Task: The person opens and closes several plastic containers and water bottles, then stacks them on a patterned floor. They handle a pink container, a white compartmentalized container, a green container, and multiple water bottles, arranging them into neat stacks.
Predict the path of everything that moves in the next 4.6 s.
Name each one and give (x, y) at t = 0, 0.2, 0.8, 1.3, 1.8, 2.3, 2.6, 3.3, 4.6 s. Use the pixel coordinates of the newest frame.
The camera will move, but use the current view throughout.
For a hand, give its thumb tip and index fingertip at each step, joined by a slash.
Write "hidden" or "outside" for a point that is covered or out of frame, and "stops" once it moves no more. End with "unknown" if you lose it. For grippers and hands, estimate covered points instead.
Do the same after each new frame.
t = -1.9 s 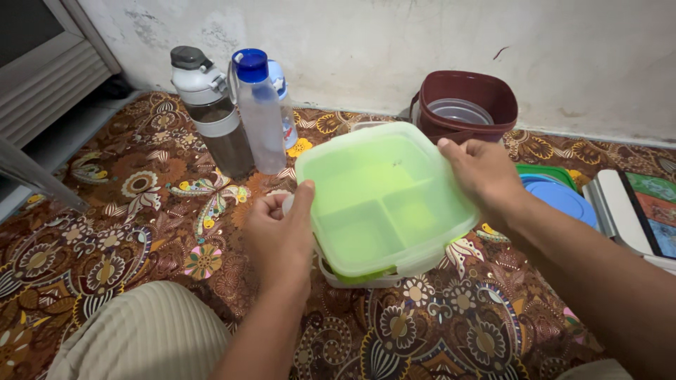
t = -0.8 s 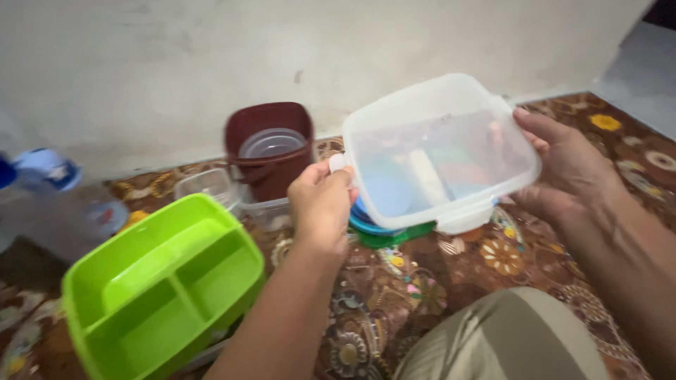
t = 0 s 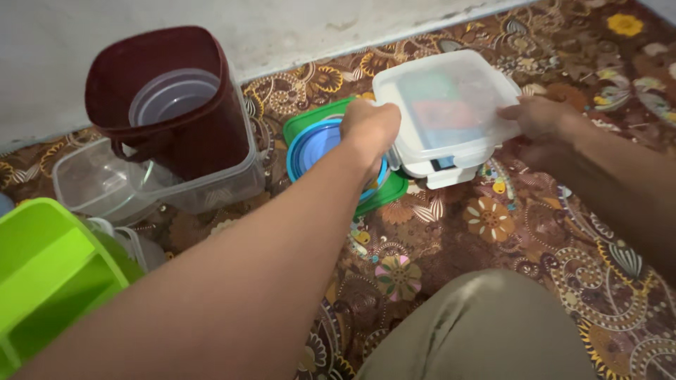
translucent clip-on lid: (446, 106) (444, 116) (444, 114) (444, 124) stops
green compartment lunch box: (53, 280) (53, 280) (53, 280) (53, 280) (92, 324) (242, 231) (304, 249) (270, 274) (156, 305)
nested white floral and clear containers: (132, 245) (132, 245) (132, 245) (132, 245) (132, 245) (132, 245) (131, 304) (3, 346) (43, 315)
left hand: (388, 116)/(389, 118) (388, 119)/(385, 124) (394, 107)/(394, 111) (149, 94)/(185, 66) outside (83, 364)/(120, 356) (95, 356)/(120, 344) outside/(28, 378) (54, 335)/(69, 320)
right hand: (501, 107)/(500, 101) (493, 123)/(490, 122) (511, 120)/(512, 125) (352, 131)/(352, 120) (156, 281)/(175, 263) (321, 226)/(322, 212) (368, 229)/(367, 218) (327, 279)/(327, 256) (203, 269)/(202, 263)

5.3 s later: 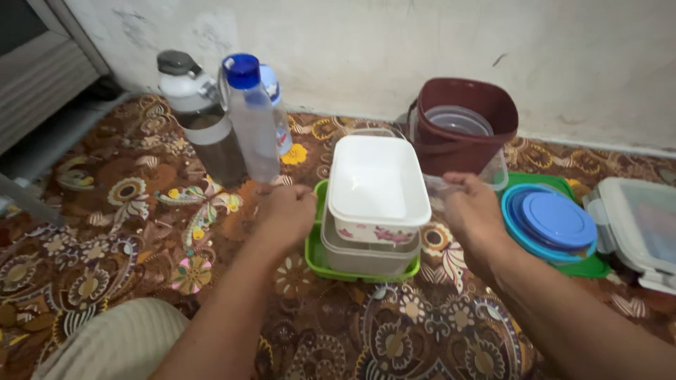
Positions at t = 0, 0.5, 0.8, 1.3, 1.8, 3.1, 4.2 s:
frosted clear bottle: (255, 129) (255, 129) (253, 130) (258, 139) (264, 130) (403, 154) (453, 161)
dark blue bottle cap with strap: (242, 70) (242, 70) (242, 72) (255, 110) (283, 67) (553, 73) (631, 96)
left hand: (312, 197)/(313, 201) (221, 107)/(210, 96) (212, 121)/(198, 110) (249, 148)/(218, 125) (294, 181)/(204, 111) (456, 215)/(394, 103) (516, 216)/(464, 107)
right hand: (449, 197)/(443, 179) (267, 81)/(252, 54) (259, 109)/(233, 64) (262, 132)/(238, 96) (266, 77)/(282, 51) outside/(541, 91) (637, 47)/(593, 100)

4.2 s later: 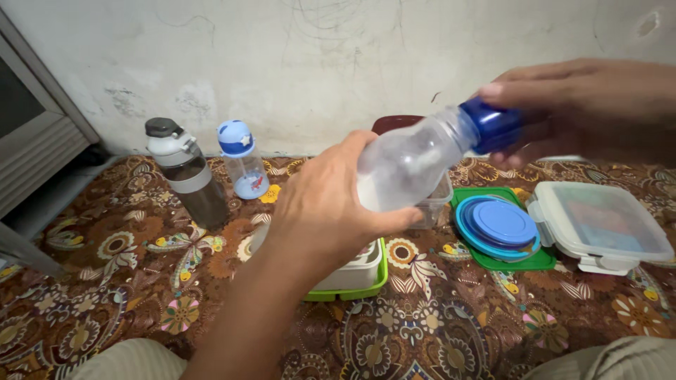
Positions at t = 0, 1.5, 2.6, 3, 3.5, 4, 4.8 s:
frosted clear bottle: (375, 185) (435, 202) (425, 197) (420, 196) (404, 215) stops
dark blue bottle cap with strap: (492, 125) (499, 286) (488, 274) stops
grey-white bottle lid with straw: (170, 142) (170, 142) (170, 142) (170, 142) (170, 142) (166, 138) (194, 172)
left hand: (417, 218)/(375, 145) (453, 221)/(416, 187) (443, 203)/(403, 165) (433, 197)/(401, 164) (307, 129)/(273, 103) (151, 157)/(120, 142) (211, 199)/(148, 184)
right hand: (489, 92)/(481, 128) (483, 284)/(509, 277) (443, 233)/(438, 223) (439, 231)/(426, 219) (391, 110)/(390, 103) (149, 154)/(121, 127) (177, 198)/(167, 161)

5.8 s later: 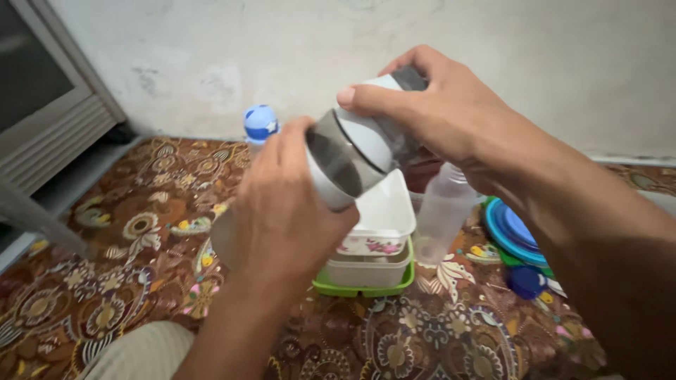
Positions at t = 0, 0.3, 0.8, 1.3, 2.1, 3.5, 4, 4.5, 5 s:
smoky bottle with grey band: (312, 182) (363, 187) (399, 215) (310, 164) (310, 178) (322, 176) (330, 151) (454, 80) (570, 125)
grey-white bottle lid with straw: (382, 114) (434, 92) (449, 69) (434, 100) (430, 133) (457, 126) (549, 112) outside (629, 293)
left hand: (347, 198)/(310, 122) (405, 209)/(354, 123) (464, 219)/(404, 154) (367, 179)/(354, 79) (360, 196)/(354, 105) (370, 194)/(366, 105) (384, 179)/(348, 80) (509, 95)/(420, 20) (627, 126)/(514, 55)
right hand: (350, 102)/(379, 88) (395, 73)/(422, 67) (409, 74)/(418, 32) (459, 64)/(466, 116) (443, 126)/(430, 91) (445, 158)/(450, 101) (561, 128)/(540, 77) outside (617, 289)/(600, 279)

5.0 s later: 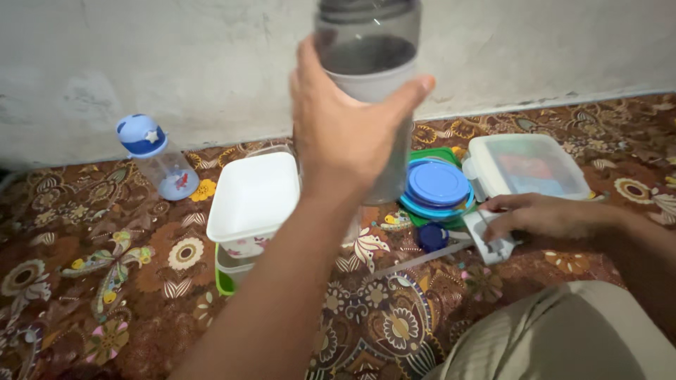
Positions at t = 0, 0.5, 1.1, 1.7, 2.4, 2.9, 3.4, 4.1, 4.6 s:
smoky bottle with grey band: hidden (418, 159) (408, 164) (398, 155) (330, 239) stops
grey-white bottle lid with straw: (491, 232) (480, 256) (479, 264) stops
kids' bottle with light blue star lid: (156, 157) (156, 157) (156, 157) (156, 157) (156, 157) (156, 157) (160, 171) (103, 189) (105, 229)
left hand: (425, 86)/(314, 29) (439, 172)/(388, 125) (429, 192)/(382, 149) (416, 188)/(380, 126) (354, 152)/(348, 101) (117, 147)/(78, 130) (123, 159)/(115, 161) (147, 216)/(41, 189) (157, 265)/(25, 247)
right hand: (484, 230)/(478, 222) (480, 258)/(467, 242) (404, 183)/(406, 124) (400, 183)/(395, 132) (401, 126)/(407, 79) (155, 131)/(157, 105) (161, 187)/(171, 176) (94, 198)/(72, 144) (32, 259)/(41, 179)

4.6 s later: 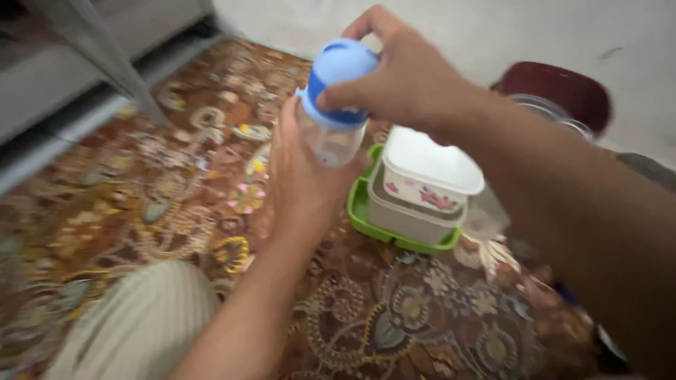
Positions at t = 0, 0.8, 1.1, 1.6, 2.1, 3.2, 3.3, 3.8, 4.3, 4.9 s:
kids' bottle with light blue star lid: (336, 108) (382, 92) (527, 179) (573, 245) (523, 266) (538, 257) (540, 260) (522, 287) (502, 288) (506, 285)
left hand: (367, 156)/(291, 93) (421, 146)/(342, 49) (570, 241)/(494, 144) (650, 290)/(562, 199) (551, 322)/(525, 227) (560, 297)/(562, 222) (563, 301)/(565, 227) (533, 334)/(521, 243) (526, 332)/(499, 248) (526, 324)/(506, 246)
right hand: (324, 102)/(343, 41) (420, 29)/(452, 47) (551, 82)/(572, 94) (581, 152)/(605, 135) (578, 195)/(571, 182) (602, 205)/(605, 235) (578, 236)/(584, 218) (529, 282)/(527, 232) (518, 305)/(506, 235) (511, 291)/(513, 219)

